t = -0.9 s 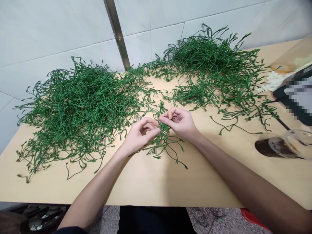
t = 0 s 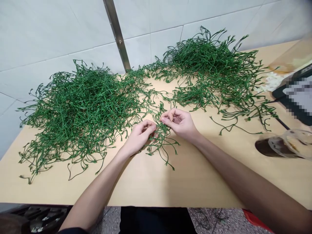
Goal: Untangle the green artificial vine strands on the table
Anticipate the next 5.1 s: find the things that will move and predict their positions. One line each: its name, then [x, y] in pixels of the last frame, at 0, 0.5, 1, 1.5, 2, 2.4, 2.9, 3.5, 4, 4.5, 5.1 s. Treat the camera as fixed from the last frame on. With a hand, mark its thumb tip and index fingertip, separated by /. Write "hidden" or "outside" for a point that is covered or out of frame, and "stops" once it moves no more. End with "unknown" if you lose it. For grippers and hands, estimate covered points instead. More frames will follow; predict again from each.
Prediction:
small bunch of green artificial vine strands: [161, 138] [160, 138] [159, 138] [164, 141] [163, 140] [165, 138] [165, 136] [165, 138] [166, 140] [167, 141] [169, 143]
left hand: [160, 125]/[156, 130] [159, 125]/[154, 127] [157, 126]/[156, 125] [157, 126]/[157, 129] [153, 122]/[152, 126] [154, 122]/[152, 127] [155, 126]/[153, 131] [158, 126]/[156, 119] [155, 126]/[146, 109] [154, 128]/[148, 115] [156, 128]/[160, 129]
right hand: [161, 119]/[172, 122] [158, 126]/[168, 119] [158, 128]/[169, 119] [159, 128]/[166, 122] [156, 129]/[168, 120] [159, 124]/[169, 118] [159, 123]/[175, 116] [158, 125]/[173, 117] [158, 127]/[173, 118] [159, 129]/[173, 118] [159, 132]/[172, 120]

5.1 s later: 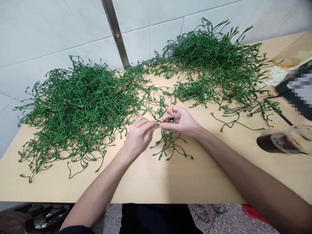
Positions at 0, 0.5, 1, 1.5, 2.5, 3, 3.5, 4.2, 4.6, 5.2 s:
small bunch of green artificial vine strands: [169, 140] [170, 142] [169, 140] [168, 141] [166, 137] [163, 137] [165, 139] [165, 139] [166, 139] [168, 141]
left hand: [156, 125]/[160, 127] [157, 126]/[159, 128] [155, 124]/[154, 132] [156, 126]/[155, 134] [163, 129]/[157, 124] [151, 122]/[152, 121] [155, 129]/[161, 129] [159, 133]/[162, 135] [155, 129]/[165, 124] [157, 126]/[158, 124]
right hand: [159, 129]/[173, 117] [160, 132]/[172, 119] [160, 128]/[173, 118] [158, 129]/[173, 117] [159, 123]/[168, 116] [157, 125]/[167, 117] [158, 124]/[167, 118] [160, 125]/[169, 115] stops

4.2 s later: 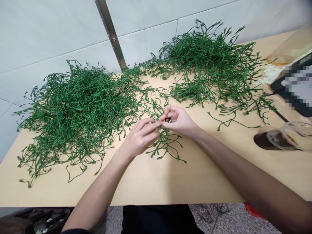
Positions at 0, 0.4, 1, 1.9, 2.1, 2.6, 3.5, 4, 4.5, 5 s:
left hand: [156, 134]/[160, 136] [153, 130]/[162, 125] [155, 127]/[156, 125] [159, 130]/[155, 128] [154, 123]/[155, 127] [153, 124]/[151, 118] [156, 129]/[154, 129] [159, 132]/[162, 124] [153, 129]/[164, 122] [153, 125]/[153, 118]

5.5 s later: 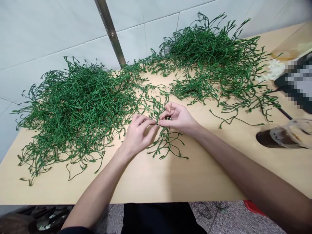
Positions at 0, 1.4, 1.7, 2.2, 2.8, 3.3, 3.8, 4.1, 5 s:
small bunch of green artificial vine strands: [164, 138] [165, 139] [164, 139] [164, 138] [162, 138] [164, 134] [163, 134] [165, 133] [159, 131]
left hand: [157, 126]/[157, 124] [158, 126]/[156, 125] [156, 126]/[155, 124] [154, 126]/[154, 122] [154, 124]/[157, 122] [147, 122]/[150, 123] [129, 111]/[130, 108] [160, 131]/[159, 124] [149, 120]/[149, 118]
right hand: [158, 125]/[169, 113] [158, 126]/[169, 114] [158, 125]/[169, 113] [158, 124]/[169, 113] [157, 126]/[169, 114] [159, 121]/[170, 113] [157, 119]/[166, 113] [157, 118]/[166, 113] [157, 124]/[162, 113]

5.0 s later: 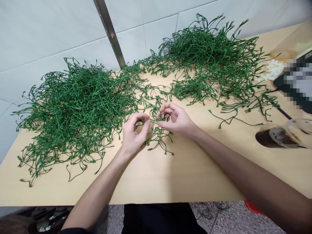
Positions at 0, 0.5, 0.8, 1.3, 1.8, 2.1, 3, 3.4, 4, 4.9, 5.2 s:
small bunch of green artificial vine strands: [158, 131] [164, 117] [162, 118] [160, 122] [159, 122] [162, 123] stops
left hand: [148, 121]/[149, 119] [163, 132]/[159, 125] [156, 127]/[158, 128] [149, 122]/[153, 122] [153, 126]/[155, 124] [152, 124]/[155, 124] [155, 127]/[158, 116] [153, 132]/[154, 122] [156, 133]/[162, 123] [155, 131]/[158, 121] [158, 133]/[156, 124]
right hand: [157, 125]/[162, 113] [167, 109]/[173, 102] [166, 113]/[167, 111] [157, 122]/[155, 121] [156, 124]/[153, 122] [157, 124]/[159, 119] [157, 123]/[165, 114] [156, 124]/[164, 115] stops

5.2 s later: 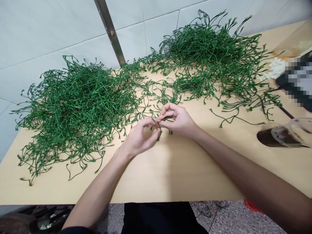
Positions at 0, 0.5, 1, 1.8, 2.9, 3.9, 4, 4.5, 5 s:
left hand: [158, 132]/[156, 123] [156, 131]/[163, 119] [155, 128]/[160, 113] [149, 123]/[153, 121] [154, 126]/[155, 109] [153, 123]/[155, 121] [153, 124]/[156, 120] [152, 122]/[154, 121] [150, 122]/[152, 124]
right hand: [155, 124]/[163, 115] [156, 126]/[163, 115] [154, 125]/[163, 113] [158, 122]/[166, 113] [156, 120]/[168, 108] [156, 124]/[164, 109] [156, 123]/[164, 109] [156, 123]/[166, 109] [155, 122]/[167, 112]

